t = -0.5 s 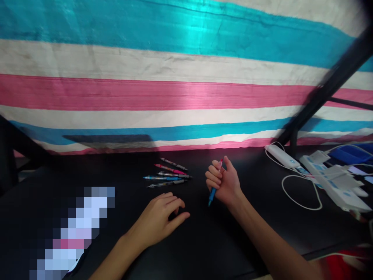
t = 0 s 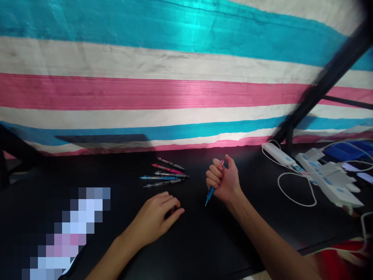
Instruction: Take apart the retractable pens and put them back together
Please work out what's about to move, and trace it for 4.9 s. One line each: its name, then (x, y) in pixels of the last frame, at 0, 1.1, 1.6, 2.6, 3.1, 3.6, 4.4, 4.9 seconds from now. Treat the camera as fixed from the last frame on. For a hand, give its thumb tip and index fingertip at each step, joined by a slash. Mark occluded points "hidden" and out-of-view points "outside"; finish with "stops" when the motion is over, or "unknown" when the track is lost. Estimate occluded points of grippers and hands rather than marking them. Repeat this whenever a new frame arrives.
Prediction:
pink pen with blue grip: (214, 183) (213, 180) (209, 176) (206, 168) stops
clear pen with grey grip: (163, 184) (163, 184) (162, 185) (173, 184) (182, 193) (180, 196) (176, 188) (176, 186)
left hand: (182, 209)/(180, 212) (180, 207)/(179, 209) (159, 190)/(160, 185) (174, 197)/(173, 201) (167, 196)/(171, 190) (163, 193)/(163, 204) (157, 187)/(154, 201) (156, 187)/(154, 198)
right hand: (223, 156)/(224, 171) (218, 155)/(216, 168) (205, 171)/(205, 163) (181, 186)/(177, 184) (188, 190)/(186, 198) (184, 196)/(184, 205) (187, 190)/(186, 184) (190, 180)/(187, 183)

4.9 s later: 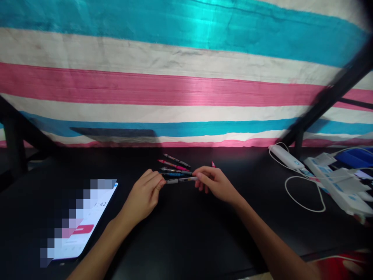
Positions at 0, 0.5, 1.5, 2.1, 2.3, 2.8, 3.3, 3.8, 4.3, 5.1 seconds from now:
left hand: (164, 181)/(162, 192) (165, 181)/(163, 192) (164, 181)/(161, 192) (162, 180)/(160, 191) (163, 179)/(160, 190) (166, 182)/(163, 194) (170, 186)/(171, 186) (170, 186)/(171, 187) (170, 187)/(171, 188) (167, 185)/(166, 185)
right hand: (197, 177)/(193, 179) (194, 183)/(192, 174) (196, 180)/(196, 176) (205, 173)/(205, 170) (204, 173)/(205, 171) (198, 180)/(198, 178) (194, 179)/(192, 178) (192, 184)/(194, 189) (191, 189)/(193, 187) (190, 187)/(188, 185)

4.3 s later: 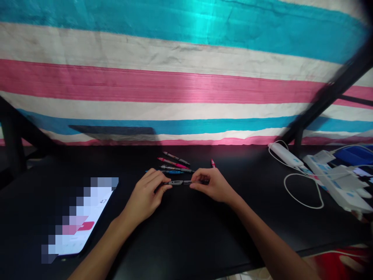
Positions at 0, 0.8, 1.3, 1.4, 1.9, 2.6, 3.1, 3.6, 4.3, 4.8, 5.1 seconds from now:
clear pen with grey grip: (188, 183) (186, 182) (196, 175) (202, 176) (220, 179) (221, 179) (220, 179) (220, 176) (211, 175) (214, 174) (213, 171)
left hand: (170, 184)/(170, 185) (167, 182)/(166, 182) (181, 194)/(183, 195) (193, 211)/(197, 210) (188, 202)/(188, 207) (188, 201)/(186, 207) (184, 197)/(183, 202) (182, 195)/(181, 200) (177, 190)/(178, 193) (162, 180)/(164, 170) (160, 180)/(163, 179)
right hand: (190, 186)/(192, 184) (189, 184)/(187, 182) (198, 165)/(199, 166) (201, 160)/(200, 165) (226, 154)/(232, 168) (228, 153)/(232, 168) (227, 154)/(230, 168) (226, 152)/(227, 165) (205, 169)/(204, 158) (213, 173)/(210, 157) (198, 175)/(194, 168)

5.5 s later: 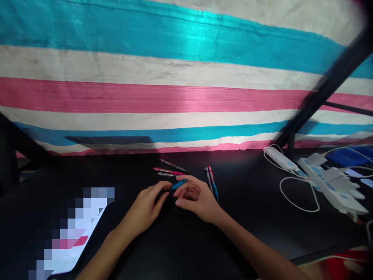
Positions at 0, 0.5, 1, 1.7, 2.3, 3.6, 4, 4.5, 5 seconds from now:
blue retractable pen: (171, 188) (164, 192) (181, 185) (185, 190) (186, 185) (181, 188) (181, 190) stops
left hand: (168, 194)/(173, 187) (171, 196)/(163, 193) (162, 187)/(160, 181) (165, 199)/(163, 205) (172, 194)/(171, 187) (162, 192)/(167, 192) stops
right hand: (176, 205)/(176, 179) (177, 200)/(175, 189) (192, 182)/(193, 193) (194, 181)/(202, 194) (194, 177)/(202, 189) (187, 187)/(188, 194) (187, 186)/(187, 193) (186, 193)/(183, 186) (187, 188)/(185, 193)

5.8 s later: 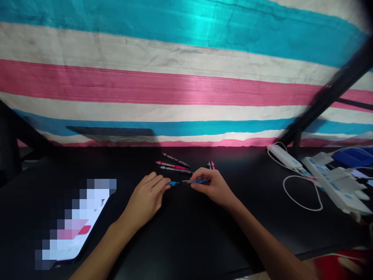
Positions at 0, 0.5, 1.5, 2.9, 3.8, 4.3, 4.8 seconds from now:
blue retractable pen: (188, 182) (188, 179) (189, 178) (188, 187) (191, 190) (189, 187) (187, 187)
left hand: (167, 185)/(172, 183) (163, 183)/(169, 179) (161, 182)/(167, 179) (173, 191)/(178, 186) (176, 192)/(181, 188) (176, 192)/(180, 183) (172, 187)/(173, 189)
right hand: (193, 186)/(192, 183) (196, 181)/(195, 179) (198, 180)/(197, 178) (190, 184)/(185, 180) (189, 186)/(192, 199) (190, 186)/(189, 191) (188, 191)/(184, 187)

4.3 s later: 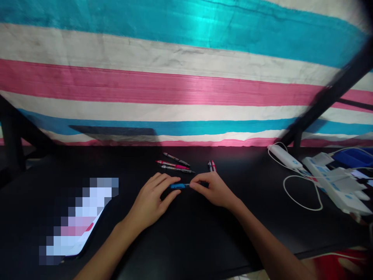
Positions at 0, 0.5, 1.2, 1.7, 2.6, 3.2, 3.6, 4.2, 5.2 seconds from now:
blue retractable pen: (189, 186) (188, 185) (193, 190) (191, 182) (219, 184) (218, 184) (218, 184) (214, 173) (204, 177)
left hand: (177, 190)/(181, 181) (173, 185)/(174, 188) (175, 192)/(180, 187) (172, 187)/(175, 182) (188, 201)/(184, 208) (187, 202)/(183, 209) (187, 204)/(183, 209) (187, 204)/(183, 209) (185, 199)/(183, 204)
right hand: (191, 185)/(190, 190) (189, 190)/(185, 185) (193, 196)/(186, 196) (200, 184)/(190, 180) (225, 156)/(230, 170) (223, 157)/(226, 171) (221, 158)/(226, 171) (216, 159)/(214, 156) (210, 165)/(211, 157)

